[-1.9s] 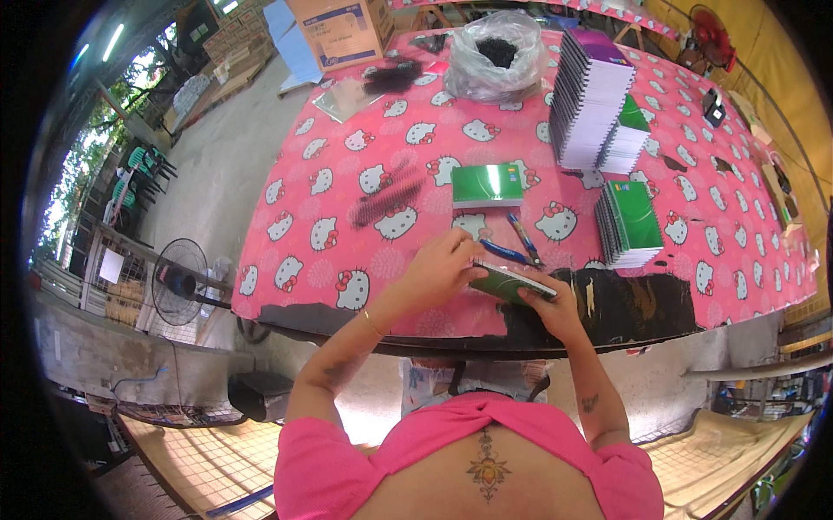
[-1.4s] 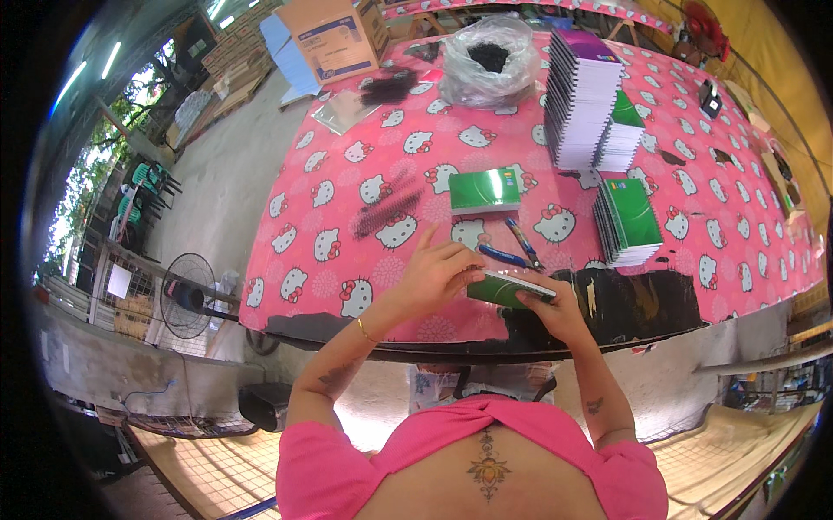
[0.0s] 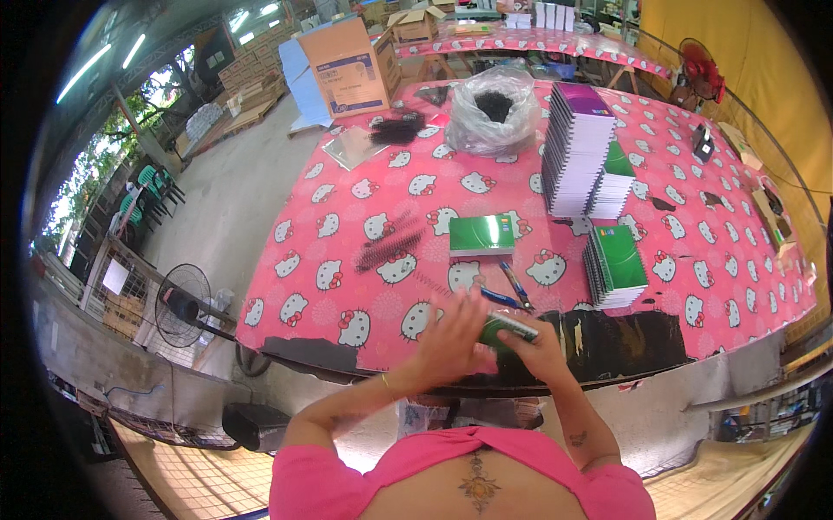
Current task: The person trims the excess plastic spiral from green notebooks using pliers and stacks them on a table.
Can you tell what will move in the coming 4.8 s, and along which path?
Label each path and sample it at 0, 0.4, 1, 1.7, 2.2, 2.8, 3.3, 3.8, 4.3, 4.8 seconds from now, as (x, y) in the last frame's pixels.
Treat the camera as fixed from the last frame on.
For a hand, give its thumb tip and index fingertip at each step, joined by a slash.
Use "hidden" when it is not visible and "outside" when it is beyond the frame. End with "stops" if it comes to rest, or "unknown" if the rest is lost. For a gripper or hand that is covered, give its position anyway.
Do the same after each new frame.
green notebook: (504, 330) (500, 337) (507, 336) (517, 333) (518, 339) (549, 323) (543, 327) stops
blue-handled pliers: (509, 291) (509, 291) (509, 291) (509, 291) (509, 291) (512, 301) (490, 342) (490, 338) (502, 325) (450, 305)
black spiral coil: (442, 294) (471, 319) (507, 331) (519, 324) (520, 326) (538, 326) (521, 333) (524, 334) stops
left hand: (493, 357)/(477, 306) (498, 363)/(489, 315) (511, 369)/(505, 316) (508, 336)/(512, 324) (509, 339)/(514, 327) (507, 307)/(521, 283) (492, 314)/(500, 329) (495, 316)/(499, 334) (494, 327)/(489, 312) (476, 296)/(481, 284)
right hand: (499, 340)/(495, 323) (498, 341)/(495, 324) (497, 344)/(494, 323) (531, 337)/(528, 327) (529, 338)/(529, 331) (563, 352)/(558, 332) (543, 369)/(534, 347) stops

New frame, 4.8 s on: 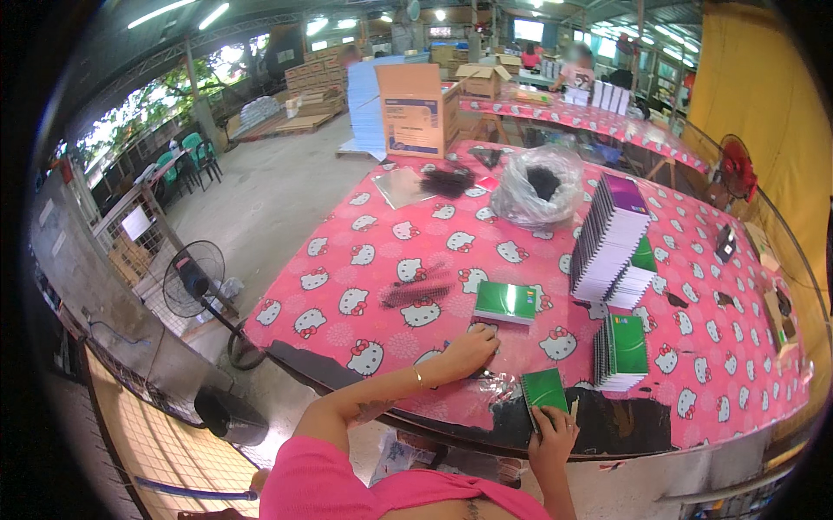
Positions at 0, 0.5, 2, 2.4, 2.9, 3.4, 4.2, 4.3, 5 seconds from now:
green notebook: (545, 396) (546, 397) (561, 390) (554, 393) (549, 396) (621, 361) (628, 342) stops
green notebook: (505, 300) (505, 300) (505, 300) (505, 300) (505, 300) (505, 300) (509, 297) (511, 296) (546, 389)
black spiral coil: (527, 402) (529, 403) (572, 382) (570, 385) (561, 388) (628, 361) (612, 340) stops
left hand: (488, 354)/(495, 344) (505, 326)/(508, 315) (545, 368)/(559, 340) (546, 366)/(551, 357) (538, 373)/(546, 366) (598, 338)/(611, 324) (492, 320)/(509, 308) (498, 320)/(515, 308) (502, 359)/(507, 342)
right hand: (536, 434)/(535, 410) (538, 435)/(538, 411) (569, 408)/(575, 392) (573, 407)/(577, 392) (563, 414)/(565, 398) (624, 389)/(634, 372) (587, 382)/(604, 359) (567, 390)/(583, 367) (551, 398)/(553, 388)

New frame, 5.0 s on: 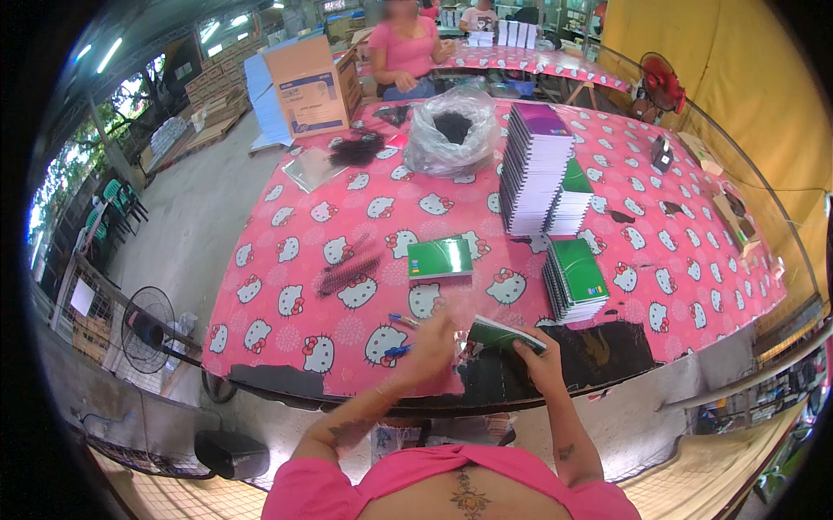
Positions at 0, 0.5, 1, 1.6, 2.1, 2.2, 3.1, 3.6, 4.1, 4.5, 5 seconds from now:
green notebook: (505, 337) (495, 338) (493, 335) (491, 339) (490, 340) (493, 339) (502, 351) (501, 342) (494, 346) (504, 348) (519, 350)
black spiral coil: hidden hidden (388, 314) (401, 310) (395, 308) (406, 306) (482, 336) (488, 325) (486, 327) (481, 327) (520, 345)
left hand: (451, 318)/(451, 299) (361, 278)/(361, 269) (435, 317)/(440, 304) (449, 319)/(453, 313) (461, 329)/(463, 313) (467, 335)/(471, 312) (490, 373)/(482, 322) (507, 384)/(505, 335) (508, 380)/(510, 331) (506, 373)/(510, 335) (510, 349)/(513, 338)
right hand: (514, 344)/(513, 334) (504, 346)/(502, 333) (502, 347)/(500, 333) (501, 346)/(498, 333) (500, 346)/(497, 333) (501, 346)/(498, 332) (500, 352)/(497, 336) (507, 349)/(506, 334) (501, 355)/(499, 337) (500, 353)/(499, 335) (531, 353)/(530, 346)

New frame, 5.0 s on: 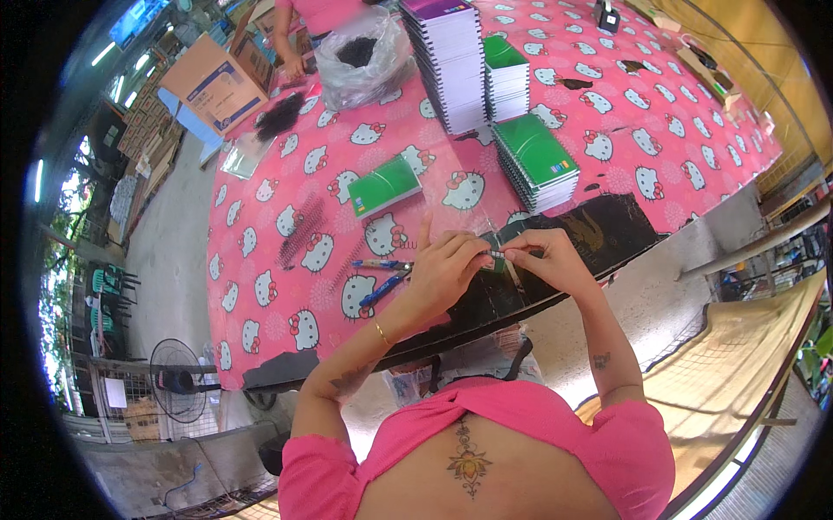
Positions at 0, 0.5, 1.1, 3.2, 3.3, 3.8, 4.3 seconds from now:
green notebook: (496, 259) (480, 261) (482, 247) (483, 244) (508, 194) (540, 125) (538, 148)
blue-handled pliers: (387, 276) (387, 276) (435, 276) (413, 257) (376, 298) stops
black spiral coil: (496, 252) (476, 253) (459, 256) (475, 242) (501, 190) (512, 129) (519, 158)
left hand: (486, 259)/(485, 247) (465, 265)/(459, 240) (427, 249)/(439, 261) (425, 259)/(421, 235) (436, 233)/(425, 197) (516, 155)/(524, 139) (473, 180)/(472, 163)
right hand: (511, 258)/(508, 249) (501, 271)/(498, 253) (498, 289)/(490, 276) (513, 256)/(513, 241) (534, 220)/(538, 204) (591, 154)/(589, 140) (575, 162)/(574, 147)

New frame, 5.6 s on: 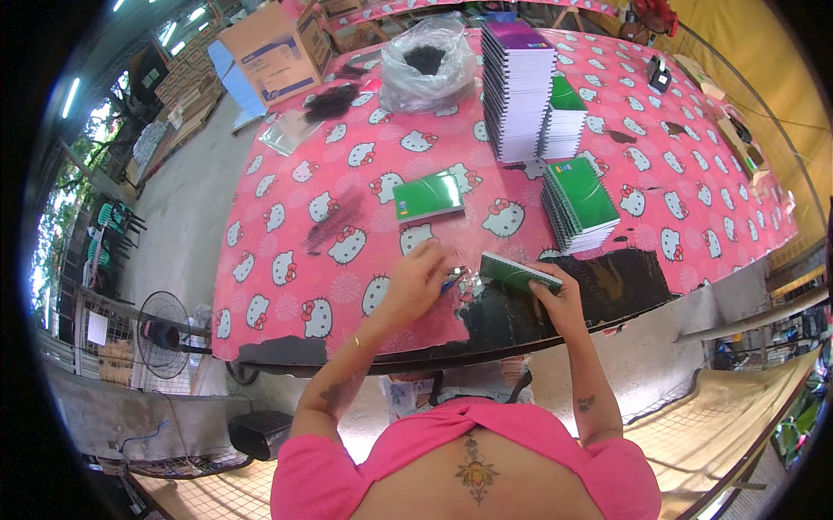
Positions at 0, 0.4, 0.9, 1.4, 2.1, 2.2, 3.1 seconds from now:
black spiral coil: (429, 255) (456, 256) (474, 257) (470, 243) (503, 264) (500, 255) (498, 274)
left hand: (445, 260)/(448, 251) (469, 261)/(472, 249) (481, 268)/(484, 255) (503, 301)/(485, 249) (512, 283)/(487, 224) (515, 316)/(500, 259) (520, 321)/(512, 267)
right hand: (533, 285)/(529, 270) (530, 287)/(525, 272) (529, 289)/(523, 276) (526, 286)/(525, 268) (516, 294)/(511, 273) (521, 290)/(517, 268) (512, 297)/(509, 278)

